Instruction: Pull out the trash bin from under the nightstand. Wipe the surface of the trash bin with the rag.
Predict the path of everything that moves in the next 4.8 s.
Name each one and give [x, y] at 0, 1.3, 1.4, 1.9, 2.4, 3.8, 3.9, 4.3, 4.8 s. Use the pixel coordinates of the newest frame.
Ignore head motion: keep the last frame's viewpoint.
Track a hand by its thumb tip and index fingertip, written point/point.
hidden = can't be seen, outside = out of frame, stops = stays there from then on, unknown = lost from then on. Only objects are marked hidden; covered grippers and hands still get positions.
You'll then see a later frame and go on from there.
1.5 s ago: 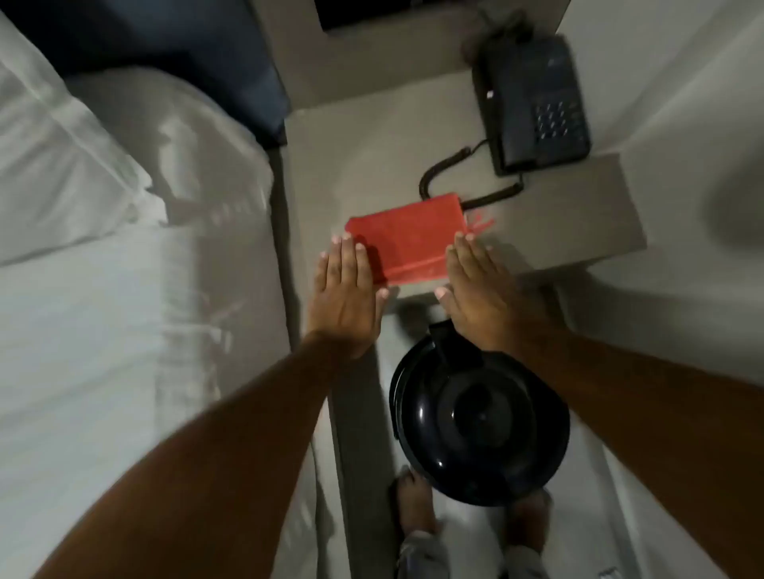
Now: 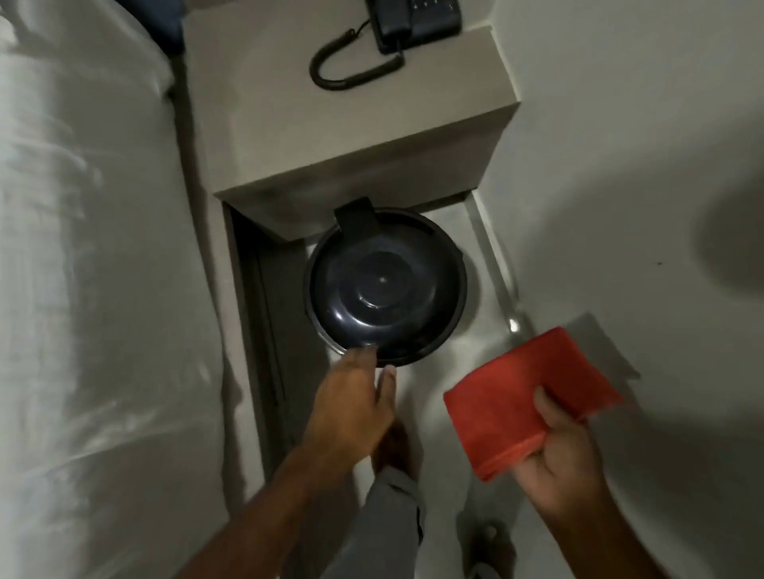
red rag: [523, 399] [487, 327] [487, 329] [490, 331] [445, 295] [459, 298] [453, 295] [425, 278] [415, 264]
black pedal trash bin: [384, 286] [393, 303] [394, 306] [394, 315] [396, 324] [394, 316] [394, 313] [389, 309] [375, 315]
left hand: [391, 366]/[381, 351] [427, 301]/[403, 256] [427, 303]/[410, 262] [438, 337]/[420, 262] [410, 326]/[381, 253] [382, 322]/[364, 246] [391, 319]/[374, 243] [375, 355]/[355, 254] [398, 289]/[347, 229]
right hand: [529, 388]/[521, 366] [487, 317]/[486, 310] [489, 318]/[490, 311] [493, 319]/[488, 312] [422, 321]/[423, 299] [448, 308]/[445, 303] [438, 298]/[431, 296] [412, 295]/[430, 271] [409, 279]/[402, 271]

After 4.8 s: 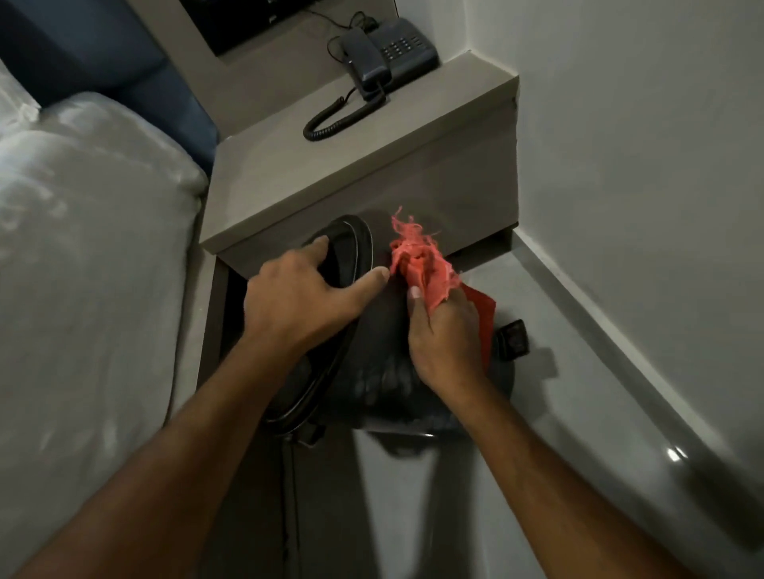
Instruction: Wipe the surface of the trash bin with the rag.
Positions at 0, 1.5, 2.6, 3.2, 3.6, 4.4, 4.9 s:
red rag: [430, 272] [538, 312] [501, 296] [497, 281] [501, 266] [481, 315] [447, 327]
black pedal trash bin: [376, 346] [409, 330] [411, 311] [420, 296] [409, 299] [375, 355] [358, 339]
left hand: [385, 274]/[318, 223] [372, 269]/[347, 211] [398, 255]/[363, 201] [414, 382]/[374, 217] [362, 427]/[404, 308] [387, 275]/[332, 242] [351, 238]/[304, 234]
right hand: [415, 281]/[413, 285] [522, 325]/[529, 307] [485, 312]/[505, 278] [481, 294]/[490, 261] [489, 281]/[480, 264] [473, 332]/[465, 315] [434, 348]/[439, 317]

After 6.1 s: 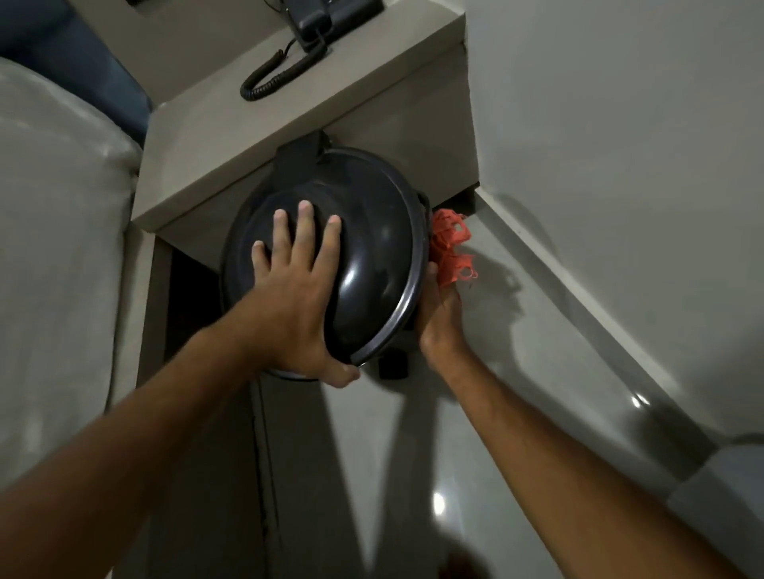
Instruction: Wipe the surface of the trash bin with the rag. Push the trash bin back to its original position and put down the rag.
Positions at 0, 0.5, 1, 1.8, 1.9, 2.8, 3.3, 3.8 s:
red rag: [450, 248] [454, 242] [447, 257] [468, 300] [481, 283] [307, 94] outside [167, 61]
black pedal trash bin: [332, 263] [341, 281] [352, 295] [348, 289] [351, 293] [324, 296] stops
left hand: [361, 382]/[339, 220] [403, 328]/[365, 222] [401, 257]/[354, 201] [396, 265]/[359, 232] [404, 273]/[362, 228] [283, 221]/[315, 236] outside [123, 86]/[124, 56]
right hand: [426, 261]/[411, 250] [433, 249]/[413, 244] [421, 272]/[409, 258] [439, 309]/[441, 303] [467, 295]/[451, 299] [323, 41]/[295, 55] outside [199, 54]/[217, 56]

